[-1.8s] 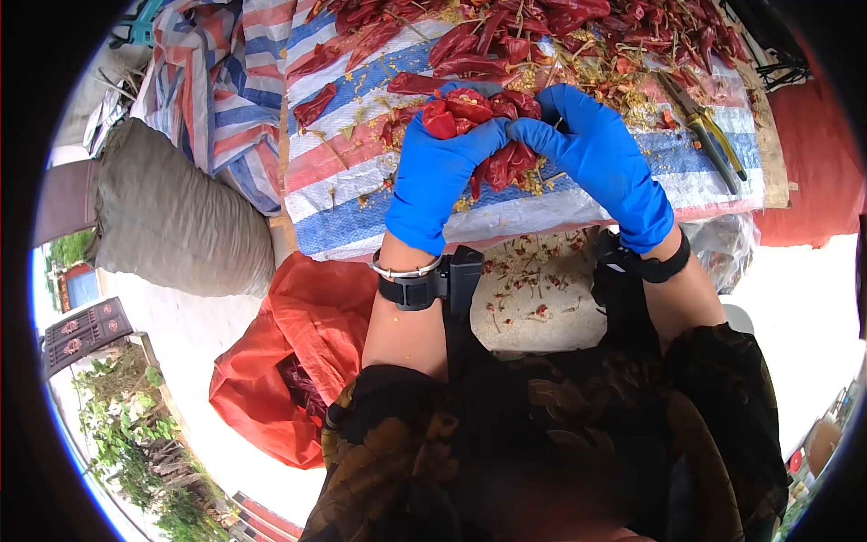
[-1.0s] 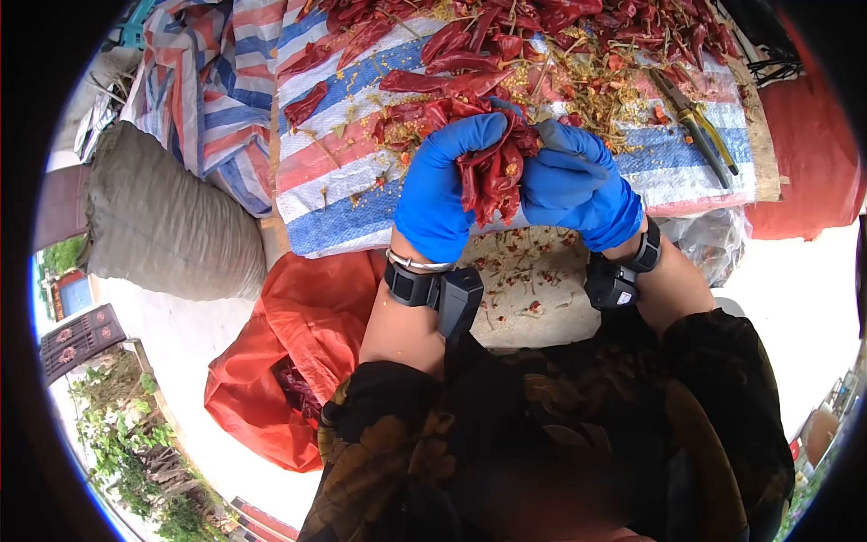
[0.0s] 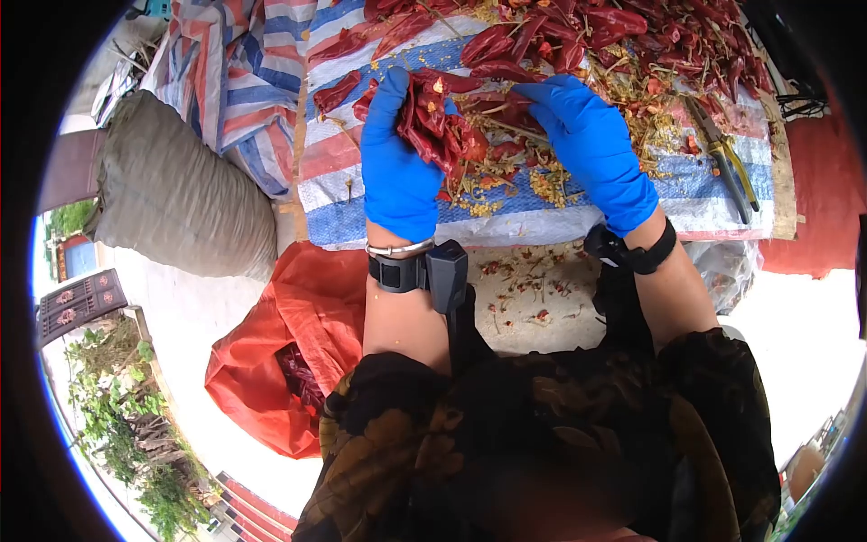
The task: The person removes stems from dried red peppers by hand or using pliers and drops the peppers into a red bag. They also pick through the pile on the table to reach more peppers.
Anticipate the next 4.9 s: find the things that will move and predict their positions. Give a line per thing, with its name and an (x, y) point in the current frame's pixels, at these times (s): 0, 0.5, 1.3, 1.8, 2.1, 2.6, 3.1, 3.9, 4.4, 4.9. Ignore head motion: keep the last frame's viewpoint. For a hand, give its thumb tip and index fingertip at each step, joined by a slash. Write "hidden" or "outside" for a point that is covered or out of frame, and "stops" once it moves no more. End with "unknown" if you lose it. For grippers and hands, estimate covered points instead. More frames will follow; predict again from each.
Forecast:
bunch of dried red peppers: (433, 122) (506, 135) (532, 150) (432, 119) (439, 116) (524, 137) (540, 154) (432, 131) (434, 142) (445, 130)
dried red pepper: (512, 95) (536, 94) (581, 126) hidden hidden hidden hidden hidden hidden hidden
dried red pepper: hidden hidden (521, 91) (521, 91) (514, 87) (568, 111) (586, 130) hidden hidden hidden
dried red pepper: hidden hidden hidden (520, 117) (520, 117) (520, 117) (520, 117) (520, 117) (520, 117) (551, 98)
left hand: (381, 81)/(410, 77) (538, 116)/(534, 106) (572, 139)/(556, 117) (394, 89)/(413, 73) (384, 88)/(419, 67) (558, 127)/(546, 85) (574, 155)/(564, 123) (382, 101)/(410, 76) (392, 126)/(432, 89) (384, 93)/(430, 66)
right hand: (542, 111)/(524, 79) (571, 117)/(565, 97) (622, 95)/(598, 94) (608, 99)/(615, 70) (542, 120)/(527, 96) (589, 98)/(574, 75) (594, 122)/(582, 135) (623, 106)/(640, 77) (582, 121)/(578, 90) (588, 108)/(582, 86)

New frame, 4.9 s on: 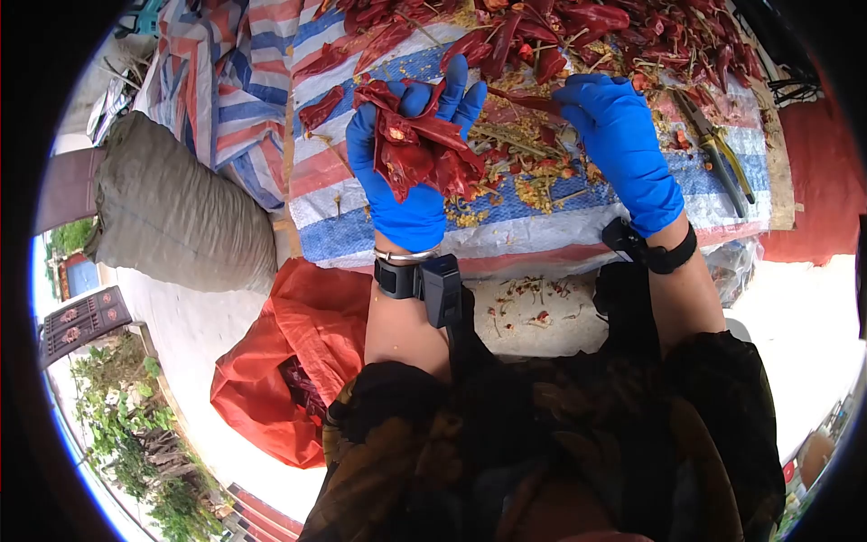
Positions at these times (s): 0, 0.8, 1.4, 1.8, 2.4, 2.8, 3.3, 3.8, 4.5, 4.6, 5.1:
bunch of dried red peppers: (420, 146) (507, 162) (520, 169) (518, 173) (533, 168) (548, 169) (553, 183) (435, 143) (457, 134) stops
dried red pepper: (531, 103) (531, 125) (569, 103) (555, 139) (570, 116) hidden hidden hidden hidden hidden hidden
short dried red pepper: (550, 65) (550, 65) (550, 65) (550, 65) (550, 65) (550, 65) (550, 65) (550, 65) (540, 73) (537, 75) (537, 92)
left hand: (357, 114)/(401, 83) (525, 152)/(521, 113) (551, 156)/(543, 118) (533, 182)/(529, 137) (543, 155)/(531, 104) (577, 179)/(568, 135) (582, 196)/(574, 143) (383, 107)/(409, 82) (405, 96)/(446, 85) (411, 95)/(448, 85) (423, 98)/(447, 88)
right hand: (570, 110)/(562, 88) (557, 130)/(548, 95) (582, 101)/(580, 81) (578, 121)/(557, 128) (607, 102)/(597, 99) (585, 116)/(573, 104) (609, 89)/(589, 106) (580, 107)/(554, 77) (584, 88)/(571, 67) (589, 95)/(575, 66) (569, 101)/(549, 69)

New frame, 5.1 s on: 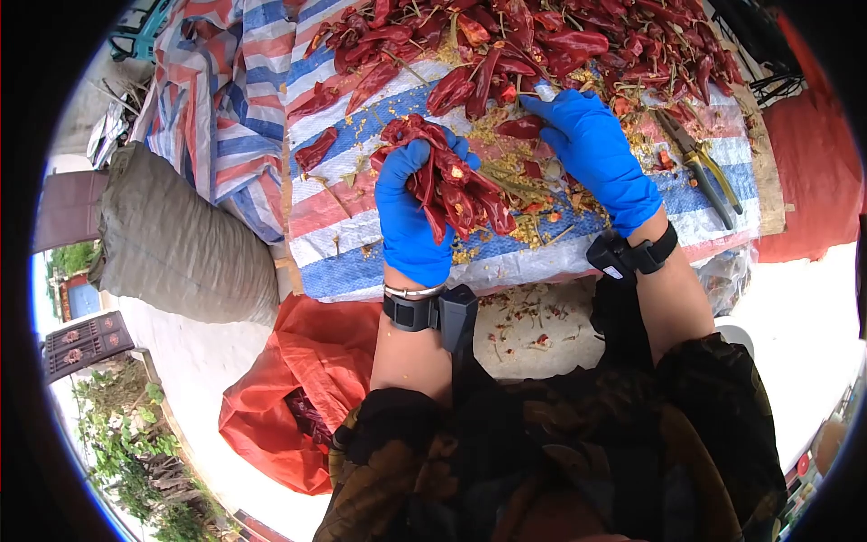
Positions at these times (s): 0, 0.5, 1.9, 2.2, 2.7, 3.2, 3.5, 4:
bunch of dried red peppers: (450, 179) (462, 181) (490, 185) (475, 185) (518, 196) (494, 189) (476, 192) (448, 198)
short dried red pepper: (520, 127) (519, 137) (515, 150) hidden hidden hidden hidden hidden
left hand: (410, 146)/(433, 133) (441, 152)/(448, 132) (513, 185)/(491, 127) (464, 162)/(466, 143) (536, 201)/(518, 147) (480, 164)/(487, 141) (456, 166)/(468, 133) (402, 157)/(432, 142)
right hand: (551, 134)/(530, 104) (550, 142)/(545, 121) (547, 164)/(544, 149) (533, 163)/(530, 96) (552, 146)/(560, 143) (571, 118)/(558, 120) (553, 131)/(549, 100) (712, 138)/(711, 124)

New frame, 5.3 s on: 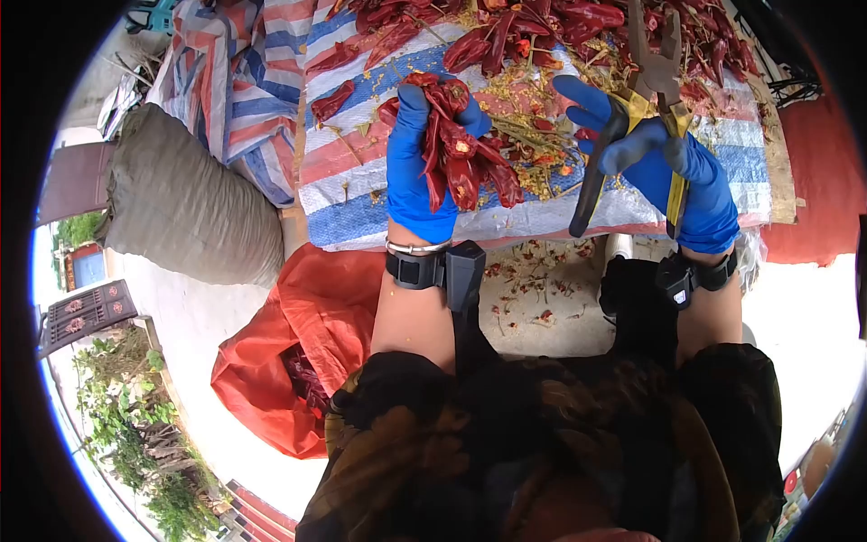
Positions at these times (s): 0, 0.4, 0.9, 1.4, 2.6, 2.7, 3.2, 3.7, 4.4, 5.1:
bunch of dried red peppers: (455, 142) (447, 137) (453, 139) (462, 136) (455, 138) (453, 137) (463, 135) (471, 128) (458, 132) (390, 125)
yellow and black pliers: (650, 108) (564, 158) (558, 173) (560, 179) (547, 173) (548, 173) (561, 177) (552, 159) (550, 167) (723, 117)
left hand: (400, 96)/(448, 92) (398, 88)/(432, 85) (420, 85)/(440, 83) (469, 96)/(455, 80) (410, 87)/(446, 91) (414, 85)/(445, 85) (467, 96)/(459, 83) (491, 91)/(471, 82) (414, 71)/(447, 85) (322, 111)/(347, 91)
right hand: (682, 147)/(616, 158) (587, 205)/(563, 219) (581, 210)/(561, 233) (588, 203)/(571, 226) (572, 195)/(569, 238) (575, 194)/(573, 240) (586, 199)/(574, 227) (545, 183)/(559, 211) (573, 184)/(566, 219) (715, 131)/(727, 131)

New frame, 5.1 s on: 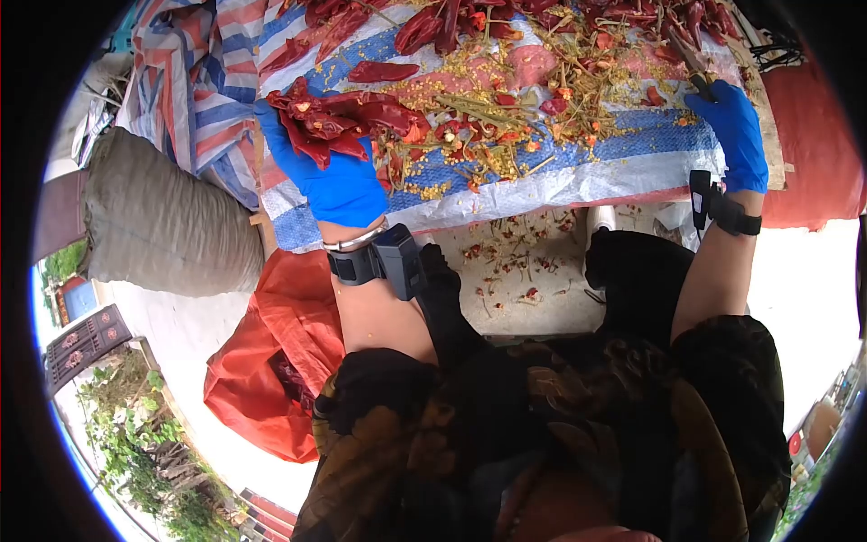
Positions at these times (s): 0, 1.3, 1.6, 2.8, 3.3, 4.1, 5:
bunch of dried red peppers: (339, 119) (286, 154) (313, 161) (365, 192) (282, 193) (307, 172) (368, 159)
dried red pepper: (382, 72) (355, 62) (313, 74) (366, 117) hidden hidden hidden
dried red pepper: (420, 27) (420, 27) (420, 27) (420, 27) (420, 27) (396, 40) hidden
left hand: (266, 116)/(291, 90) (232, 145)/(239, 119) (259, 119)/(284, 91) (309, 123)/(380, 94) (227, 157)/(241, 150) (255, 135)/(289, 102) (330, 137)/(349, 108)
right hand: (695, 95)/(708, 96) (401, 87)/(383, 71) (396, 118)/(346, 93) (393, 69)/(353, 85) (425, 40)/(418, 30) (375, 67)/(374, 45) (454, 77)/(450, 100)

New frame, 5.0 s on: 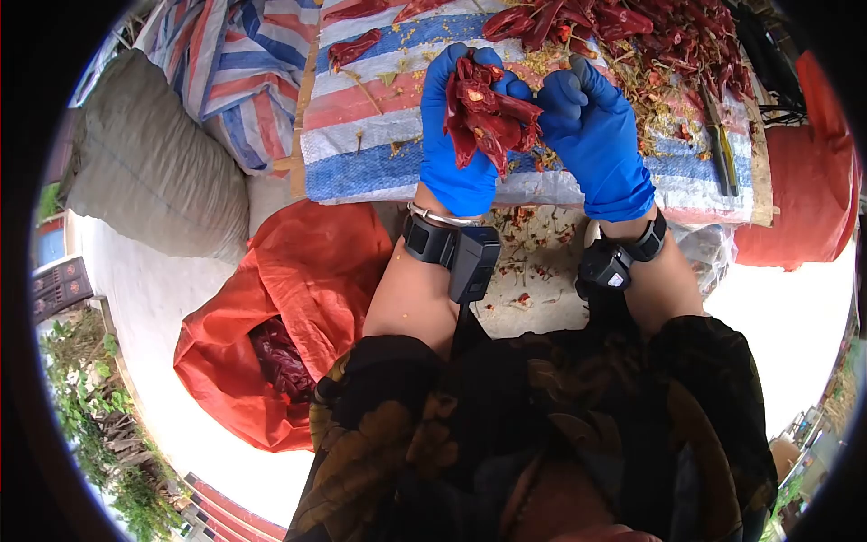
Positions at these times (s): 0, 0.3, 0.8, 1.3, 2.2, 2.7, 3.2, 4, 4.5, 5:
bunch of dried red peppers: (485, 111) (461, 111) (398, 156) (350, 197) (435, 291) (484, 424) (552, 524) (299, 442) hidden hidden
dried red pepper piece: hidden hidden hidden hidden (546, 275) (687, 311) (605, 520) hidden hidden hidden
left hand: (456, 78)/(481, 60) (414, 63)/(452, 58) (382, 170)/(393, 154) (372, 175)/(377, 158) (378, 269)/(409, 256) (434, 431)/(466, 414) outside/(556, 527) (260, 452)/(265, 436) (249, 405)/(233, 387) outside/(217, 528)
right hand: (580, 71)/(573, 87) (573, 73)/(575, 61) (491, 279)/(494, 269) (492, 263)/(488, 255) (550, 275)/(529, 255) (704, 318)/(689, 291) (614, 516)/(615, 522) (537, 468)/(517, 462) (580, 406)/(566, 388) (626, 371)/(628, 345)

